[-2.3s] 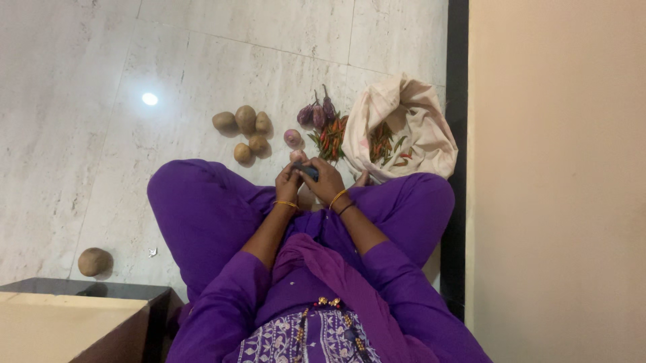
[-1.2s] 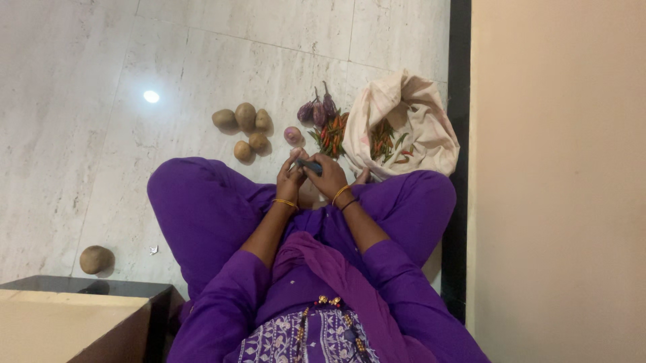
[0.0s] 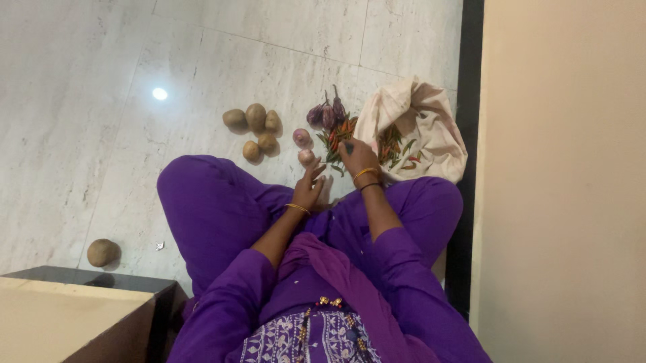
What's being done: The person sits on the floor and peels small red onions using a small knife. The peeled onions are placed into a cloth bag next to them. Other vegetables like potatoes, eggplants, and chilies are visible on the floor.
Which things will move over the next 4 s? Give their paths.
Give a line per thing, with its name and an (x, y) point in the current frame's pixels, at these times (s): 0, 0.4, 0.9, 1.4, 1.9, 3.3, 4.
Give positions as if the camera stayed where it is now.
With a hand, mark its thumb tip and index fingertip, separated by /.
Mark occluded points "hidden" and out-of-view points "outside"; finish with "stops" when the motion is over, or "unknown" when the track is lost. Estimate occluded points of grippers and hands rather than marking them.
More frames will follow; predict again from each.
small blue-handled knife: (348, 148) (357, 138) hidden hidden hidden (334, 165) (321, 174)
small chili pepper: hidden hidden hidden hidden (406, 139) (321, 168) (310, 176)
left hand: (323, 178)/(318, 157) (326, 182)/(328, 168) (325, 184)/(328, 175) (325, 183)/(329, 175) (325, 181)/(329, 174) (320, 174)/(324, 166) (320, 170)/(322, 169)
right hand: (340, 144)/(347, 146) (351, 135)/(356, 134) (399, 147)/(393, 143) (381, 141)/(384, 143) (405, 138)/(411, 138) (325, 163)/(323, 153) (321, 177)/(313, 165)

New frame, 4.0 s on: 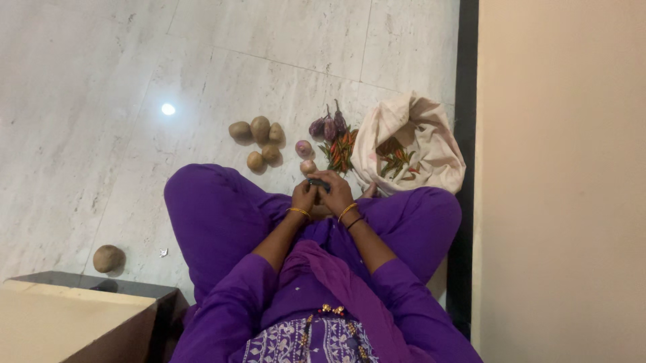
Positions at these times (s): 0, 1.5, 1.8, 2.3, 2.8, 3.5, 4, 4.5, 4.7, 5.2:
small blue-handled knife: (319, 184) (314, 181) (325, 169) (324, 172) (323, 172) (314, 185) (313, 185) (326, 179) (323, 180) (357, 154)
small chili pepper: (309, 186) (305, 182) (315, 177) (315, 180) (314, 180) (303, 188) (303, 189) (317, 173) (311, 181) hidden
left hand: (318, 180)/(320, 179) (303, 177)/(311, 176) (309, 182)/(321, 176) (317, 183)/(322, 178) (312, 183)/(316, 186) (301, 181)/(310, 176) (301, 184)/(309, 180) (303, 180)/(297, 165) (316, 188)/(309, 170) (321, 192)/(316, 175)
right hand: (320, 186)/(311, 175) (313, 183)/(306, 173) (326, 173)/(318, 162) (326, 175)/(318, 163) (322, 175)/(316, 163) (311, 187)/(311, 175) (310, 188)/(310, 176) (332, 172)/(326, 173) (313, 178)/(317, 179) (350, 149)/(356, 141)

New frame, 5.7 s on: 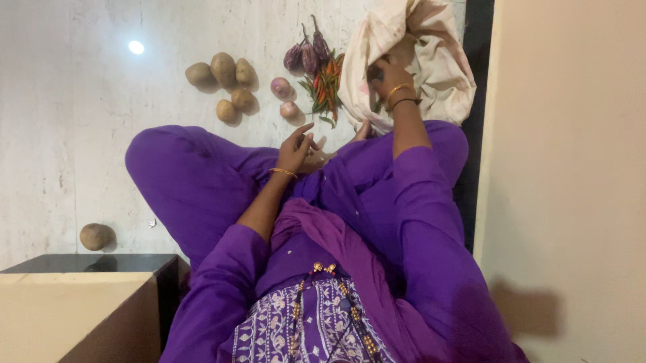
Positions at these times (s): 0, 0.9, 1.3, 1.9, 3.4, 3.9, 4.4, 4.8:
small blue-handled knife: (374, 73) (385, 66) (308, 125) (301, 112) (301, 123) (298, 126) (300, 122) (304, 117)
small chili pepper: hidden (372, 60) (296, 120) (291, 121) (284, 120) (283, 120) (285, 120) (288, 118)
left hand: (312, 135)/(313, 123) (309, 128)/(313, 118) (296, 119)/(301, 113) (297, 123)/(297, 112) (285, 119)/(285, 106) (281, 118)/(282, 108) (288, 121)/(291, 114) (293, 123)/(293, 117)
right hand: (379, 84)/(378, 67) (369, 62)/(375, 55) (295, 128)/(304, 119) (300, 112)/(293, 103) (289, 124)/(289, 116) (286, 127)/(285, 119) (288, 123)/(287, 115) (292, 115)/(292, 107)

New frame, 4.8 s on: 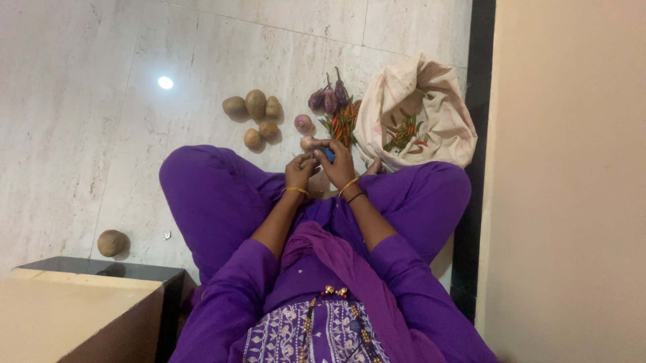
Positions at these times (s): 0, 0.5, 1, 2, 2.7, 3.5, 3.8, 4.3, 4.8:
small blue-handled knife: (327, 153) (327, 153) (336, 147) (327, 154) (366, 136) hidden hidden (398, 122) (328, 161)
small chili pepper: hidden hidden hidden hidden hidden hidden hidden (386, 119) (314, 154)
left hand: (313, 160)/(313, 155) (314, 159)/(314, 156) (316, 159)/(318, 156) (308, 154)/(314, 157) (323, 165)/(328, 163) (326, 170)/(331, 167) (327, 170)/(331, 167) (322, 160)/(330, 158) (310, 153)/(317, 149)
right hand: (316, 151)/(317, 143) (318, 152)/(317, 144) (327, 145)/(328, 137) (332, 148)/(324, 146) (353, 129)/(364, 121) (392, 131)/(392, 128) (399, 131)/(400, 132) (390, 113)/(392, 110) (314, 167)/(320, 154)

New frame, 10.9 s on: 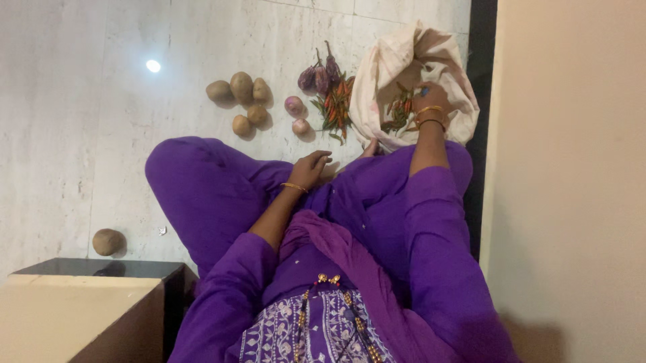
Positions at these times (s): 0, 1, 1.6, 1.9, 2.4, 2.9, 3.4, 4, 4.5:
small blue-handled knife: (424, 92) (412, 87) (333, 137) (331, 132) (319, 137) (311, 142) (312, 139) (324, 126) (321, 130)
small chili pepper: hidden (401, 76) (313, 135) (308, 133) (304, 133) (300, 140) (300, 140) (311, 132) (310, 133)
left hand: (325, 158)/(329, 154) (328, 155)/(331, 149) (309, 138)/(314, 132) (301, 137)/(305, 130) (304, 136)/(306, 129) (302, 137)/(306, 128) (305, 136)/(309, 127) stops
right hand: (415, 94)/(419, 86) (397, 80)/(403, 77) (317, 139)/(319, 134) (317, 132)/(320, 124) (311, 140)/(311, 130) (303, 144)/(302, 134) (304, 141)/(303, 132) (316, 126)/(317, 118) (314, 131)/(314, 121)

